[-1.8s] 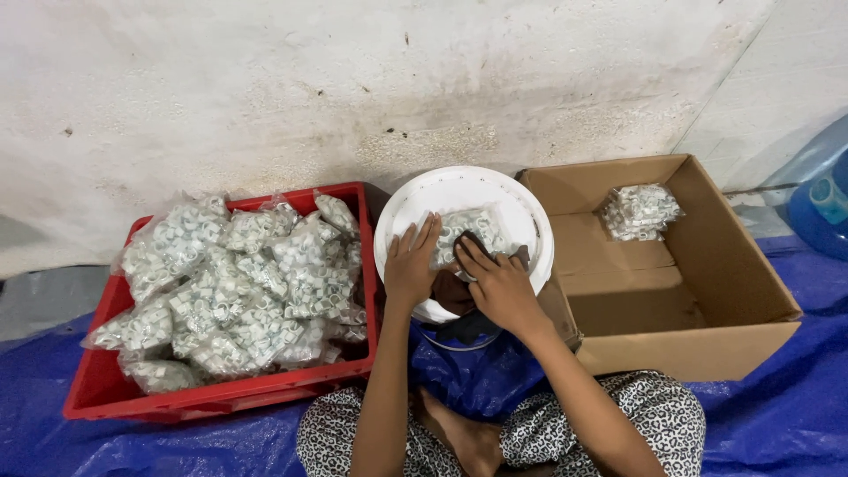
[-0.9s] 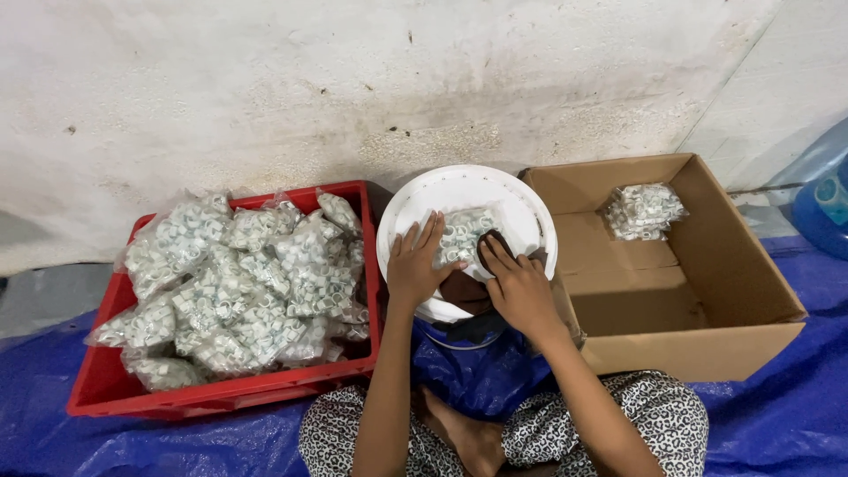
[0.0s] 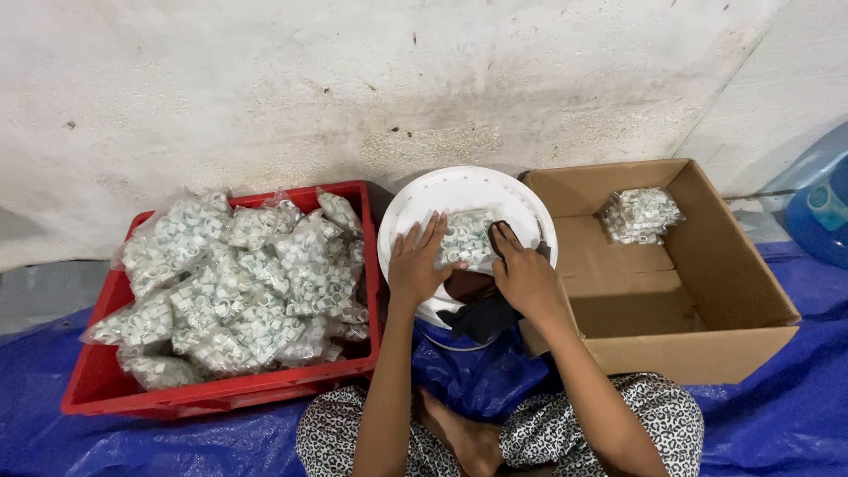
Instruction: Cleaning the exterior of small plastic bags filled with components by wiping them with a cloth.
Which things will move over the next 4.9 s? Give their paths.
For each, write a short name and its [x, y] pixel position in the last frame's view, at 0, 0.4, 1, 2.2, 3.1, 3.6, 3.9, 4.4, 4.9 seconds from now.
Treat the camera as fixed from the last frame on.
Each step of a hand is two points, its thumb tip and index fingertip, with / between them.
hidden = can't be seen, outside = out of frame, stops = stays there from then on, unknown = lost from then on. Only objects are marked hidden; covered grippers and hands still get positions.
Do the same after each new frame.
dark brown and black cloth: [485, 289] [479, 289] [473, 289] [481, 290] [473, 291] [475, 290] [467, 295] [478, 292] [487, 293]
right hand: [501, 261]/[495, 229] [497, 267]/[491, 233] [484, 282]/[474, 249] [496, 272]/[493, 238] [488, 280]/[469, 253] [490, 278]/[477, 246] [477, 286]/[458, 259] [496, 272]/[487, 240] [495, 255]/[484, 225]

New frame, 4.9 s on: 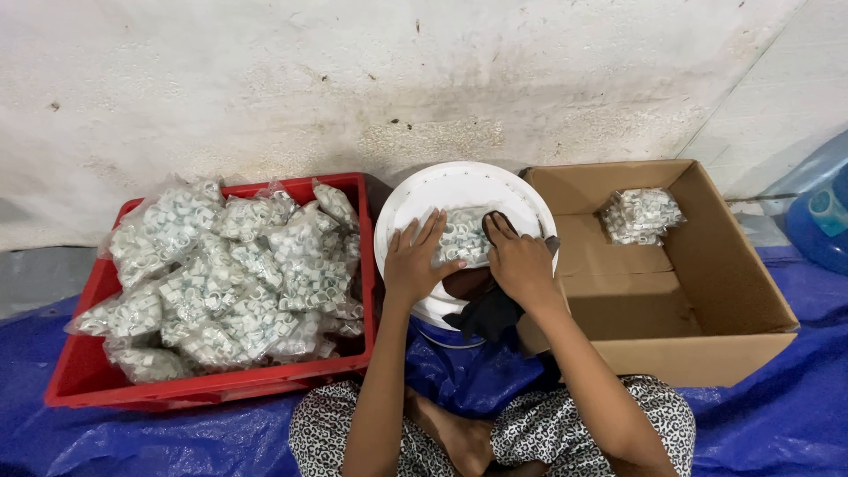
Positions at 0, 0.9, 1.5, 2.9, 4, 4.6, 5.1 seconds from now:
dark brown and black cloth: [488, 288] [496, 279] [503, 261] [510, 256] stops
small clear bag of white components: [464, 235] [464, 230] [459, 225] [457, 214] [463, 230] [468, 208] [474, 232]
left hand: [470, 264]/[444, 213] [460, 254]/[433, 213] [450, 250]/[424, 214] [432, 225]/[418, 207] [430, 233]/[413, 223] [434, 220]/[412, 207] [451, 250]/[433, 237]
right hand: [496, 249]/[486, 219] [505, 249]/[494, 213] [505, 227]/[500, 197] [493, 230]/[488, 209] [487, 242]/[497, 224] [499, 217]/[511, 194] [510, 230]/[519, 214]

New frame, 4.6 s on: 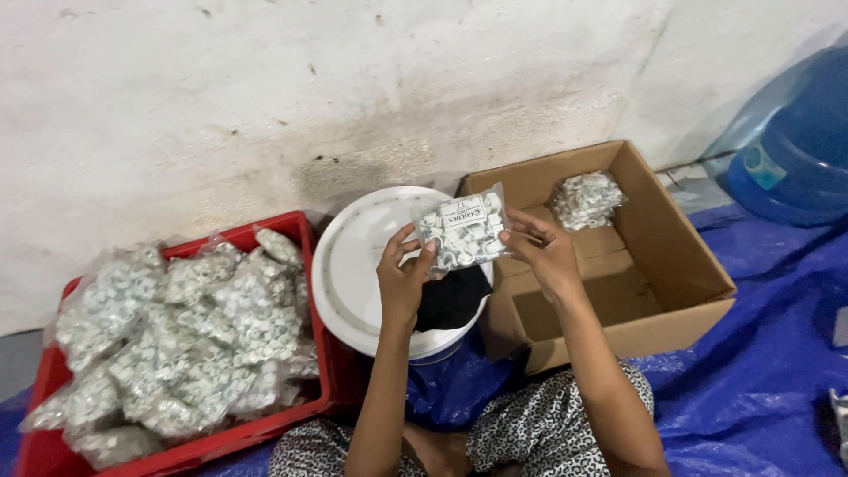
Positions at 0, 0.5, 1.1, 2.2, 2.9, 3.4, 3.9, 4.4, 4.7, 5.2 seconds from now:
small clear bag of white components: [464, 231] [475, 250] [473, 249] [466, 251] [673, 269] stops
small clear bag of white components: [273, 325] [273, 325] [273, 325] [273, 325] [273, 325] [273, 325] [416, 245] [393, 273] [395, 273] [451, 251]
left hand: [435, 239]/[414, 226] [452, 267]/[435, 254] [466, 267]/[446, 250] [452, 268]/[441, 274] [498, 341]/[484, 304] [428, 298]/[415, 263] [397, 262]/[388, 251] [377, 278]/[365, 271] [368, 263]/[359, 255] [432, 243]/[416, 232]
right hand: [498, 235]/[510, 213] [509, 247]/[519, 232] [497, 258]/[493, 230] [494, 259]/[488, 230] [505, 321]/[505, 280] [442, 293]/[446, 252] [421, 271]/[433, 243] [406, 285]/[402, 260] [411, 275]/[399, 244] [462, 246]/[455, 222]

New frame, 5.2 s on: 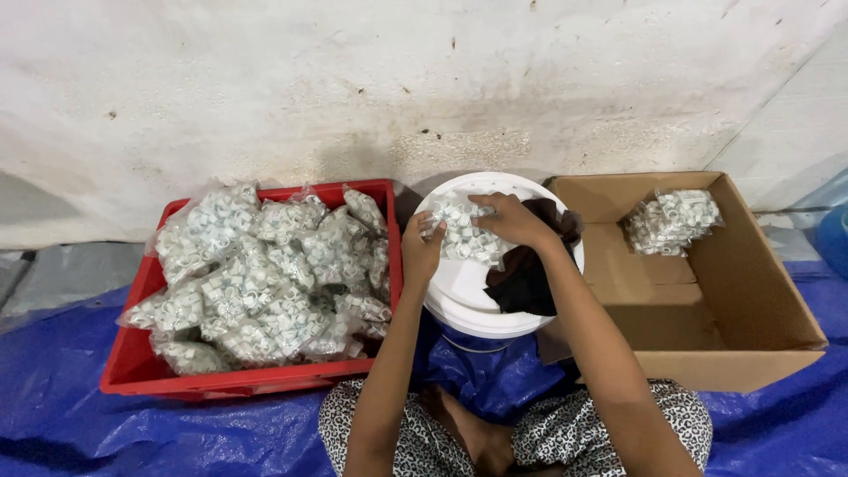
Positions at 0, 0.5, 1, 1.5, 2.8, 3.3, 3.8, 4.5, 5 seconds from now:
dark brown and black cloth: [530, 269] [525, 281] [528, 290] [522, 298] [500, 305] stops
small clear bag of white components: [464, 228] [467, 248] [471, 247] [484, 249] stops
left hand: [445, 221]/[430, 212] [437, 247]/[426, 222] [449, 255]/[448, 235] [480, 274]/[464, 243] [492, 287]/[453, 228] [487, 283]/[453, 229] stops
right hand: [475, 223]/[469, 201] [510, 234]/[521, 230] [538, 243]/[525, 220] [524, 277]/[517, 246] [508, 295]/[506, 256] [504, 294]/[505, 260] [510, 291]/[511, 256] stops

